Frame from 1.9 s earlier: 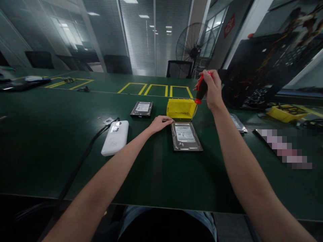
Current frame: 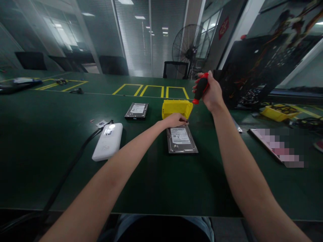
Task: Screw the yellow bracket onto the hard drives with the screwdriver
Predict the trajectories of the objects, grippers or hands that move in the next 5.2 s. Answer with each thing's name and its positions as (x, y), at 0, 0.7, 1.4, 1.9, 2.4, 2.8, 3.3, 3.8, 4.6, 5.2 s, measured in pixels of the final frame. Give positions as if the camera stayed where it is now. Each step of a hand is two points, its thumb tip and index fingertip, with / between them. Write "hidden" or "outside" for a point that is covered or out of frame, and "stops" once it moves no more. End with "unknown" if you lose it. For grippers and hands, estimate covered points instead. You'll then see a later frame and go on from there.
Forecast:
left hand: (162, 125)/(163, 125) (165, 124)/(162, 124) (153, 119)/(157, 122) (154, 120)/(157, 123) (151, 117)/(153, 120) (151, 117)/(153, 120) (150, 115)/(152, 119) (149, 116)/(149, 121) (155, 127)/(156, 125) (155, 126)/(157, 125)
right hand: (188, 72)/(174, 79) (177, 76)/(176, 79) (174, 77)/(171, 76) (168, 82)/(172, 79) (173, 76)/(171, 78) (170, 79)/(173, 79) (177, 75)/(172, 78) (173, 76)/(174, 78) (182, 73)/(173, 73) (175, 75)/(173, 78)

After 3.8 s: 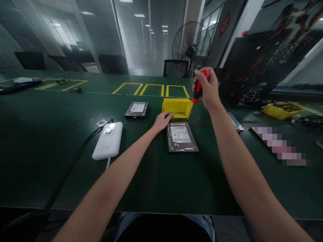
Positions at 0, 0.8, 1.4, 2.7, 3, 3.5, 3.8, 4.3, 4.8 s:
red and black screwdriver: (196, 95) (196, 94) (197, 95) (205, 94) stops
left hand: (149, 115)/(150, 120) (156, 125)/(157, 124) stops
right hand: (174, 74)/(175, 76) (183, 70)/(174, 71) (176, 73)/(174, 75) (186, 67)/(174, 72) (184, 66)/(174, 73) (179, 69)/(178, 73) (187, 66)/(177, 74) (181, 69)/(178, 73) (183, 67)/(175, 73)

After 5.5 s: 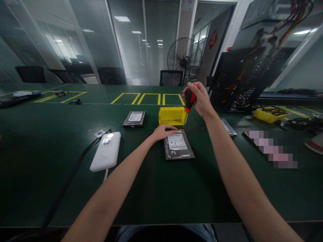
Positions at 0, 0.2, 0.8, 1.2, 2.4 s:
red and black screwdriver: (189, 105) (189, 105) (188, 105) (190, 106) (171, 100)
left hand: (152, 132)/(152, 131) (152, 132)/(153, 131) (152, 132)/(152, 131) (152, 132)/(152, 131) (148, 158)/(138, 128)
right hand: (167, 85)/(166, 89) (167, 85)/(164, 87) (169, 85)/(164, 88) (166, 88)/(169, 89) (160, 92)/(158, 89)

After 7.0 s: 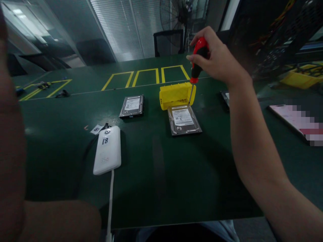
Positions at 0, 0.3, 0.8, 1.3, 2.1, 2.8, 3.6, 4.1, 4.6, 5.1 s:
red and black screwdriver: (195, 73) (192, 77) (198, 69) (200, 63) (196, 64) stops
right hand: (167, 62)/(166, 46) (169, 64)/(167, 46) (167, 60)/(166, 44) (166, 56)/(172, 36) (165, 53)/(170, 40) (173, 39)/(170, 35) (165, 44)/(168, 41) (178, 35)/(173, 34) (171, 42)/(169, 37) (168, 43)/(170, 37)

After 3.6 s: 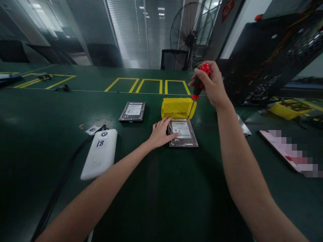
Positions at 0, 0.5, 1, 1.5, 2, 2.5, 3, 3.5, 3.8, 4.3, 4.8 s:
right hand: (173, 72)/(175, 69) (184, 67)/(179, 65) (178, 71)/(176, 67) (175, 71)/(177, 66) (175, 71)/(173, 66) (172, 71)/(176, 70) (189, 64)/(179, 70) (181, 68)/(183, 70) (177, 69)/(181, 70) (186, 65)/(178, 69) (178, 69)/(183, 69)

